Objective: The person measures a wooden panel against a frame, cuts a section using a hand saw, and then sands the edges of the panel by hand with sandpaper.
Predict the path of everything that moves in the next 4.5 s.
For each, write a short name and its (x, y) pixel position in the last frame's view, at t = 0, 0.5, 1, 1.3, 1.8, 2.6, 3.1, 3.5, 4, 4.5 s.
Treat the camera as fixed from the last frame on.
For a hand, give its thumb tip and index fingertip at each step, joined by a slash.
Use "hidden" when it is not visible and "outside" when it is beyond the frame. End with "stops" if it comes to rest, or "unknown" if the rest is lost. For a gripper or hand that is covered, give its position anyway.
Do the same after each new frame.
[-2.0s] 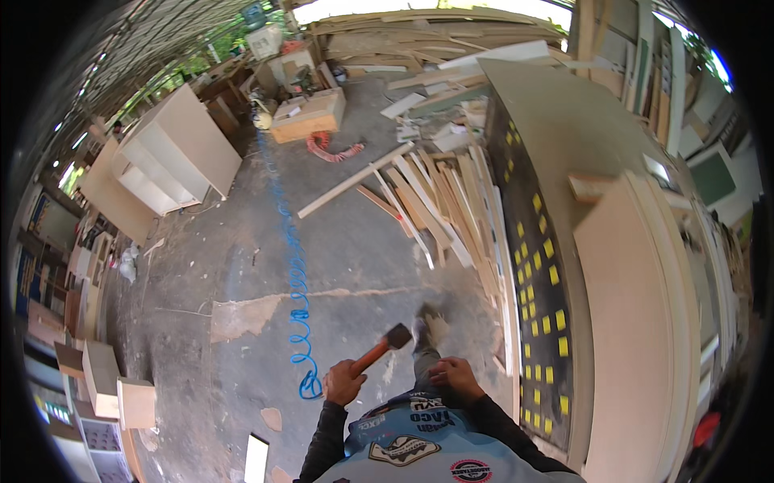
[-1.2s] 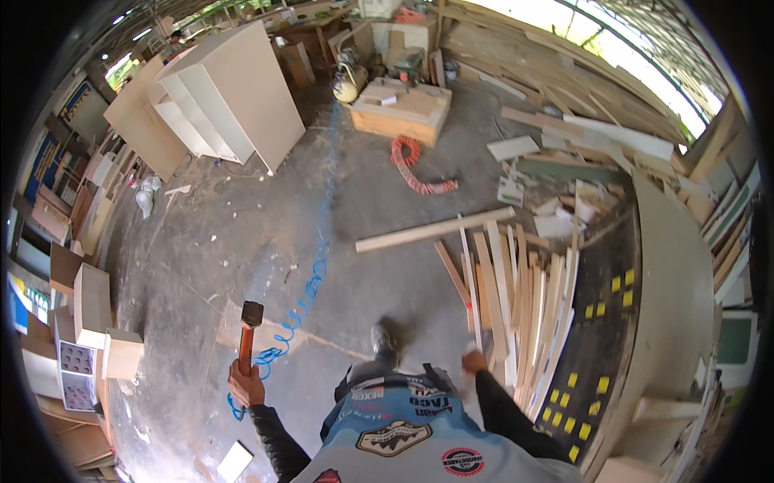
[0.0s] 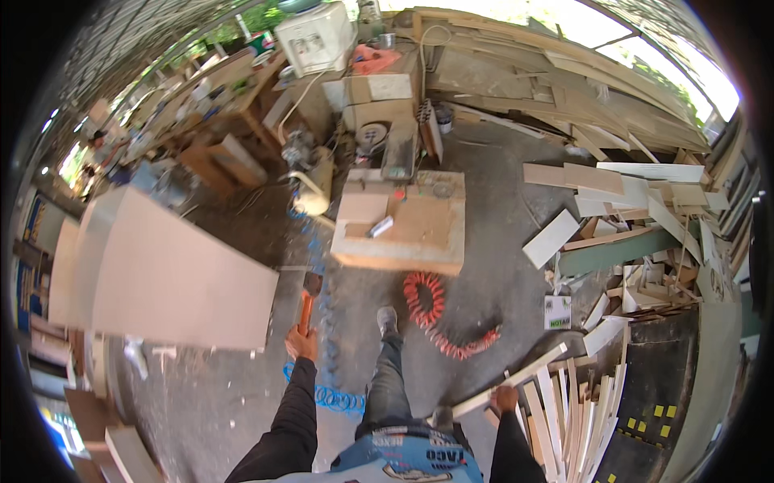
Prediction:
orange pneumatic nail gun: (307, 305) (336, 213) (354, 231) (353, 226) (362, 229) hidden hidden hidden hidden hidden
left hand: (315, 331)/(302, 329) (337, 252)/(329, 248) (348, 268)/(346, 262) (345, 263)/(343, 254) (412, 324)/(413, 322) (479, 427)/(482, 420) outside outside outside unknown
right hand: (489, 393)/(492, 394) (441, 481)/outside outside (381, 466)/(379, 470) (381, 452)/(380, 451) outside outside outside outside outside

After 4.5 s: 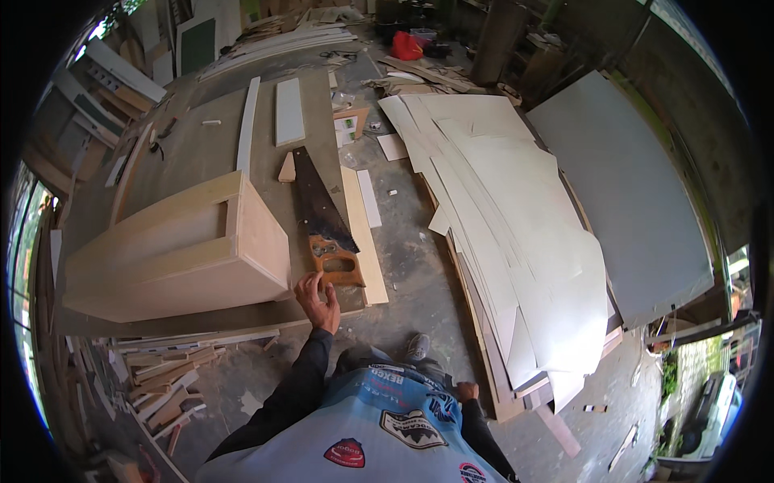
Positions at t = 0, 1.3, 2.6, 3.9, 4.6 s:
long white laminated wooden strip: (248, 124) (247, 134) (130, 200) (76, 298) (55, 296)
left hand: (328, 286)/(320, 272) (349, 283)/(323, 289) (172, 392)/(148, 362) (58, 382)/(51, 374) (51, 319)/(50, 306)
right hand: (453, 390)/(454, 391) (242, 201)/(248, 171) (300, 311)/(212, 325) (65, 285)/(59, 251) (83, 298)/(84, 293)

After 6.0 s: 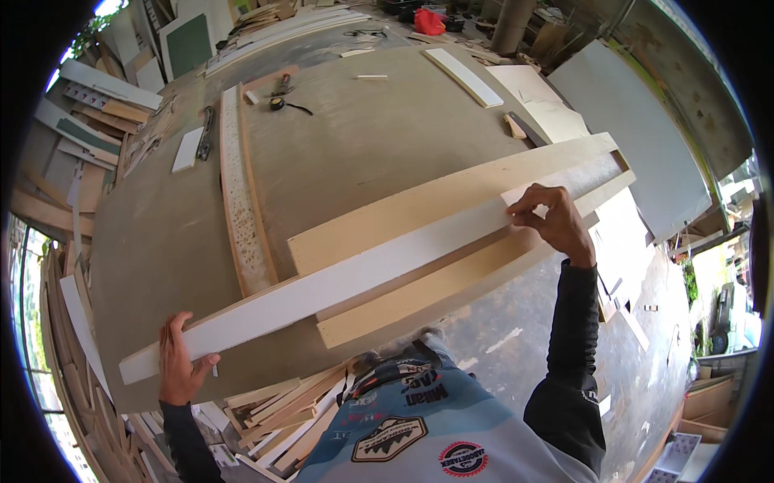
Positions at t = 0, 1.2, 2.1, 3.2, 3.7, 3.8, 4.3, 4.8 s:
long white laminated wooden strip: (333, 285) (453, 228) (421, 241) (375, 263) (401, 246) (405, 246) (395, 247) (377, 256)
left hand: (220, 358)/(184, 315) (213, 355)/(176, 327) (289, 327)/(271, 285) (286, 330)/(273, 287) (295, 317)/(288, 274) (294, 318)/(289, 273) (276, 326)/(267, 283) (315, 313)/(298, 275)
right hand: (515, 222)/(512, 210) (578, 188)/(576, 181) (603, 172)/(606, 160) (562, 197)/(571, 180) (569, 203)/(584, 193) (574, 227)/(586, 221) (589, 249)/(594, 241) (567, 177)/(582, 169)

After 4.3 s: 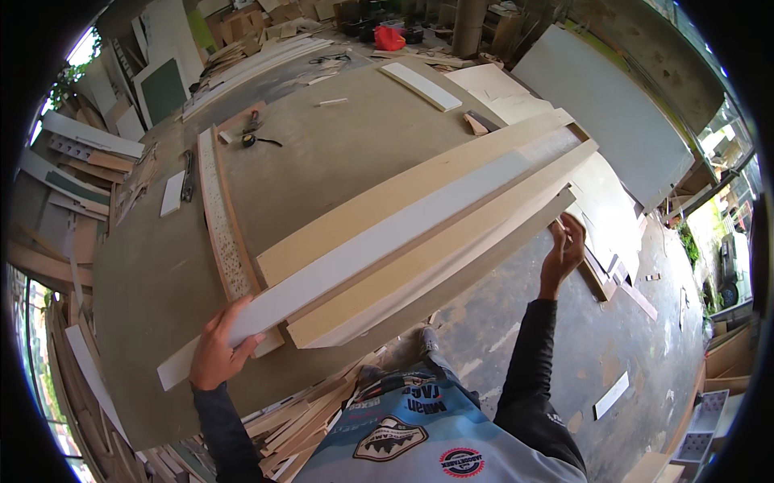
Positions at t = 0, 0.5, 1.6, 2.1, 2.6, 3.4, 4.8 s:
long white laminated wooden strip: (357, 254) (346, 265) (367, 250) (349, 268) (356, 267) (503, 137) (533, 221)
hand saw with wooden handle: (485, 122) (485, 122) (485, 122) (485, 122) (485, 122) (485, 122) (517, 157)
left hand: (259, 337)/(247, 299) (290, 320)/(272, 289) (277, 329)/(265, 291) (283, 325)/(268, 290) (285, 322)/(271, 287) (465, 373)/(389, 355) (540, 229)/(538, 211)
right hand: (556, 224)/(560, 216) (525, 161)/(540, 150) (529, 163)/(535, 149) (535, 159)/(537, 145) (537, 160)/(539, 148) (532, 338)/(516, 293) (546, 200)/(539, 197)

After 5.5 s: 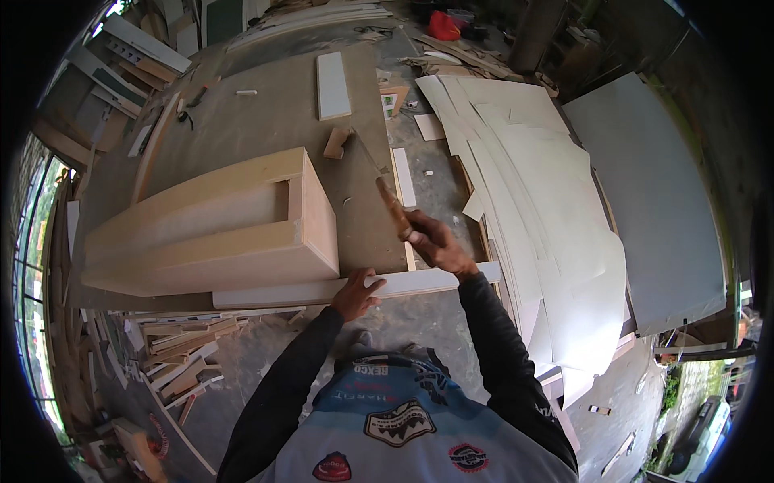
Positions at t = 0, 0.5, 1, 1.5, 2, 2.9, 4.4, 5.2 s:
long white laminated wooden strip: (359, 287) (374, 286) (380, 283) (379, 282) (382, 283) stops
hand saw with wooden handle: (385, 191) (475, 279) (427, 350) (446, 355) (452, 355) (438, 293) (443, 325) (445, 336)
left hand: (375, 302)/(381, 281) (394, 297)/(402, 276) (405, 264)/(398, 263) (402, 266)/(397, 261) (400, 268)/(396, 263) (398, 268)/(397, 263) (396, 275)/(398, 267) (396, 275)/(397, 267)
right hand: (408, 245)/(401, 218) (470, 357)/(483, 351) (428, 419)/(449, 400) (434, 427)/(448, 402) (442, 444)/(456, 416) (438, 360)/(446, 338) (436, 412)/(451, 386) (438, 418)/(451, 392)

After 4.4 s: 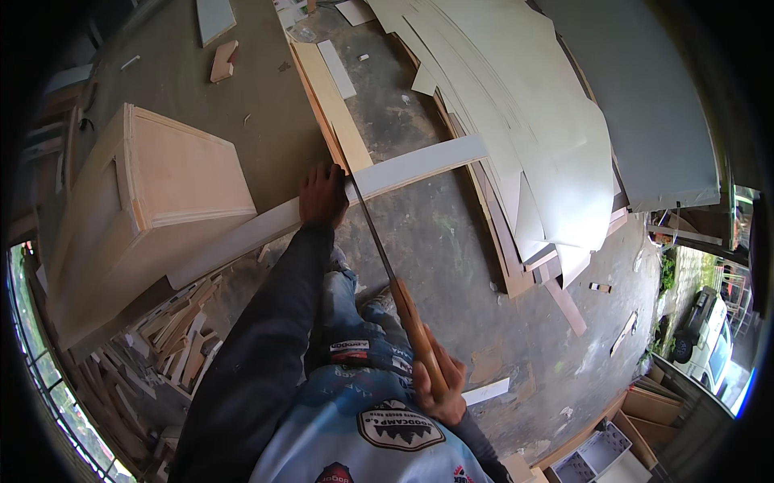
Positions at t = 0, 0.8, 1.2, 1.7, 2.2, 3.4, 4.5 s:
hand saw with wooden handle: (385, 263) (390, 272) (402, 309) (379, 253) (361, 207) (370, 245) (363, 220)
right hand: (413, 360)/(425, 322) (418, 366)/(429, 327) (427, 395)/(434, 362) (402, 343)/(413, 304) (379, 289)/(392, 250) (392, 336)/(406, 293) (383, 311)/(396, 268)

